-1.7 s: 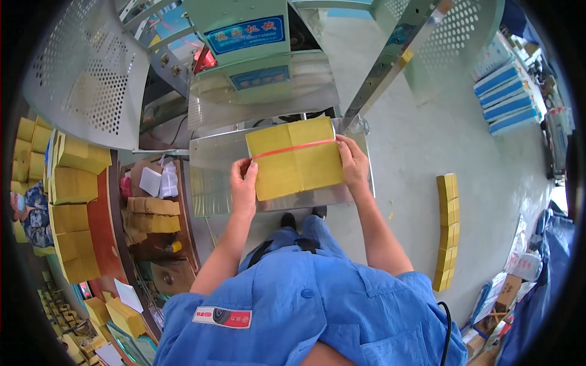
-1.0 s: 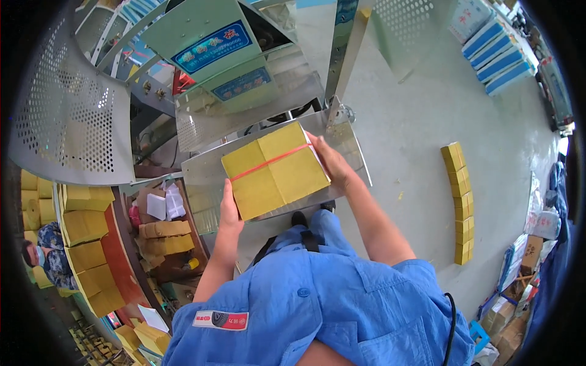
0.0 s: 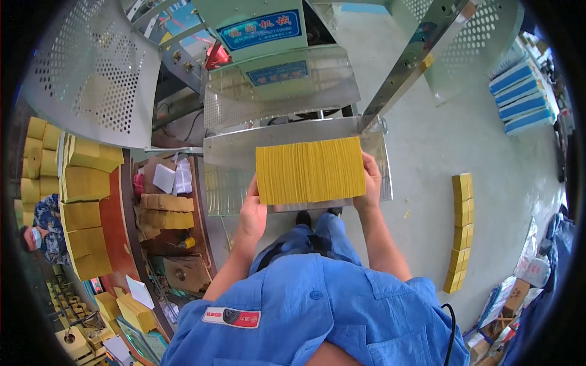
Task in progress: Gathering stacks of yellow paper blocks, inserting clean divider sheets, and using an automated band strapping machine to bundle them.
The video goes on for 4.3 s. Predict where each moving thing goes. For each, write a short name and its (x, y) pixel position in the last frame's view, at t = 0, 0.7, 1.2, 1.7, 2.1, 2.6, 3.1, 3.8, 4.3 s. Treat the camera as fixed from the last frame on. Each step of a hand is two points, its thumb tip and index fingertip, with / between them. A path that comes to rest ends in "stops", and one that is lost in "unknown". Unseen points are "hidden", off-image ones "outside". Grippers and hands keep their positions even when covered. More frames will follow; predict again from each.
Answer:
yellow paper bundle with red strap: (309, 170) (309, 168) (304, 167) (408, 232) (448, 291) (478, 250) (481, 199) (465, 188) (464, 190)
left hand: (260, 190)/(263, 168) (267, 193)/(269, 176) (258, 177)/(267, 169) (394, 245)/(398, 195) (461, 282)/(463, 260) (488, 237)/(484, 222) (489, 189)/(482, 180) (471, 181)/(463, 176) (470, 181)/(463, 174)
right hand: (355, 160)/(353, 148) (356, 164)/(352, 153) (358, 166)/(352, 152) (424, 244)/(419, 234) (443, 305)/(441, 297) (478, 270)/(475, 261) (484, 216)/(478, 212) (470, 203)/(464, 199) (469, 205)/(464, 201)

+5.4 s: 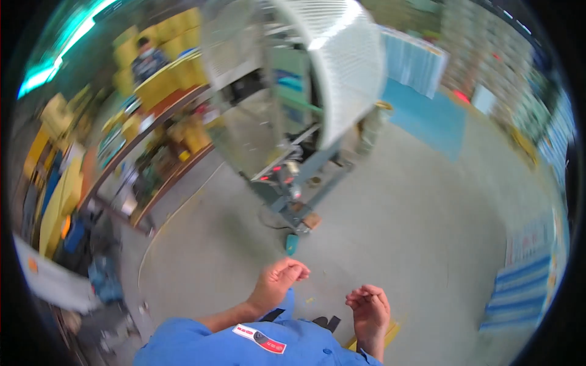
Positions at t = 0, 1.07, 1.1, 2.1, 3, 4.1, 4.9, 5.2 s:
left hand: (296, 269)/(306, 272) (141, 175)/(144, 175) (141, 168)/(144, 168) (155, 123)/(157, 124) (153, 124)/(154, 122) (154, 122)/(155, 124) (153, 125)/(154, 126) (149, 123)/(148, 121)
right hand: (374, 298)/(366, 289) (163, 154)/(159, 156) (163, 149)/(159, 151) (158, 122)/(159, 121) (161, 124)/(161, 121) (155, 123)/(155, 121) stops

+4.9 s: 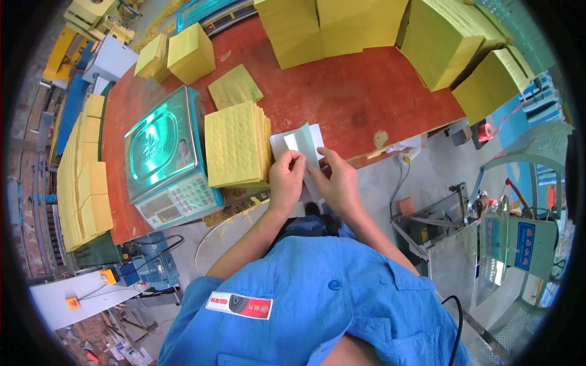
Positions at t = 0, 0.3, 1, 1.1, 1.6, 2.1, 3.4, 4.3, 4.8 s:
stack of yellow paper: (440, 44) (440, 44) (440, 44) (440, 44) (440, 44) (441, 43) (428, 63) (426, 80) (425, 101)
white divider sheet: (299, 151) (295, 157) (472, 96) (491, 61) (447, 16) (453, 17) (470, 48) (494, 59) (483, 82)
white divider sheet: hidden (318, 157) (420, 144) (435, 140) (450, 118) (436, 101) (424, 127) (433, 146) (437, 146)
left hand: (303, 158)/(304, 161) (297, 165)/(296, 157) (419, 100)/(425, 84) (451, 53)/(455, 36) (425, 5)/(424, 1) (437, 3)/outside (456, 46)/(456, 36) (471, 65)/(473, 49) (455, 86)/(450, 60)
right hand: (314, 168)/(320, 154) (319, 156)/(328, 158) (431, 149)/(432, 145) (449, 149)/(448, 147) (464, 125)/(461, 126) (452, 110)/(449, 105) (441, 128)/(439, 121) (438, 148)/(433, 136) (434, 156)/(430, 143)

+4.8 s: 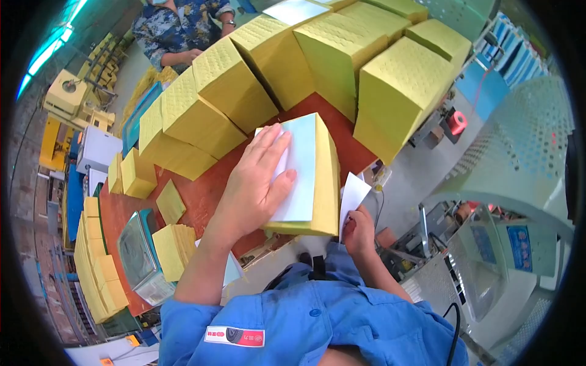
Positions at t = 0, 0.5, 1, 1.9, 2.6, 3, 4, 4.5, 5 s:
stack of yellow paper: (300, 177) (369, 294) (424, 329) (426, 330) (428, 332) (427, 331) (461, 328) stops
white divider sheet: (353, 201) (409, 326) (436, 349) (434, 344) hidden hidden hidden hidden hidden
left hand: (286, 176)/(283, 138) (327, 279)/(341, 245) (408, 325)/(420, 309) (417, 317)/(419, 304) (412, 315)/(416, 305) (416, 312)/(418, 309) (437, 318)/(443, 310) (436, 318)/(445, 305) (435, 314)/(440, 307)
right hand: (349, 214)/(344, 201) (413, 315)/(409, 309) (429, 347)/(432, 339) (436, 342)/(441, 336) (444, 347)/(444, 337) (440, 342)/(439, 339) (459, 352)/(461, 349) (460, 346)/(484, 334) (451, 348)/(472, 336)

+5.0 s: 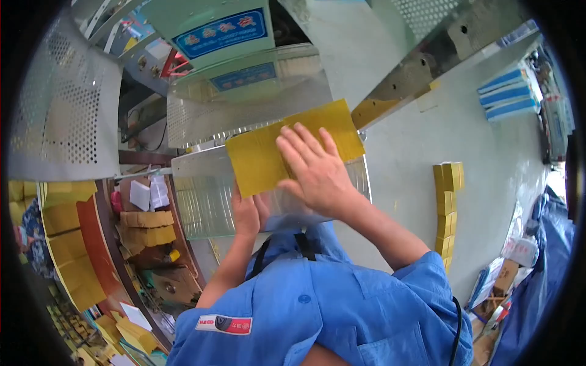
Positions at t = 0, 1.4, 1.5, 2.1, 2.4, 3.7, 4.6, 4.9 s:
stack of yellow paper: (295, 148) (288, 147) (287, 147) (290, 149) (287, 150) (265, 145) (275, 162) (273, 162)
left hand: (248, 184)/(249, 172) (234, 182)/(235, 173) (234, 182)/(236, 173) (233, 183)/(234, 172) (232, 185)/(234, 174) (220, 156)/(224, 150) (233, 173)/(233, 160) (217, 172)/(229, 161)
right hand: (286, 187)/(288, 142) (351, 161)/(350, 158) (350, 163)/(349, 160) (356, 160)/(350, 145) (346, 156)/(341, 144) (318, 128)/(313, 129) (331, 141)/(320, 132) (328, 147)/(318, 137)

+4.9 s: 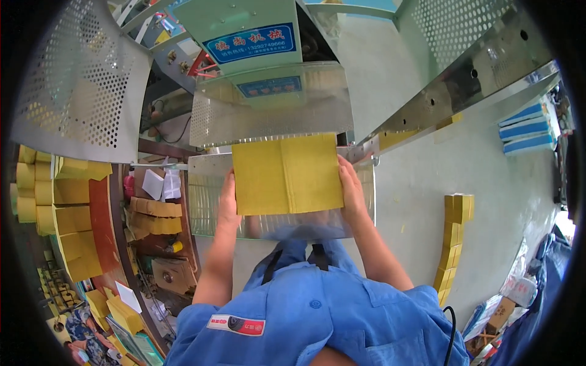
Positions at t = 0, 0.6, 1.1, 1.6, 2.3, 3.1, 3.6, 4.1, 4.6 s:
stack of yellow paper: (287, 175) (296, 142) (298, 140) (300, 140) (302, 138) (289, 178) (298, 174) (295, 186) (293, 185)
left hand: (233, 176)/(246, 167) (246, 139)/(254, 126) (252, 142)/(254, 128) (258, 142)/(266, 134) (260, 138)/(271, 131) (249, 181)/(251, 177) (257, 181)/(262, 178) (250, 191)/(247, 188) (250, 190)/(246, 188)
right hand: (342, 168)/(335, 156) (351, 139)/(344, 128) (349, 135)/(341, 127) (351, 135)/(341, 128) (351, 134)/(338, 133) (337, 174)/(337, 164) (342, 172)/(336, 170) (341, 179)/(341, 178) (338, 179)/(341, 181)

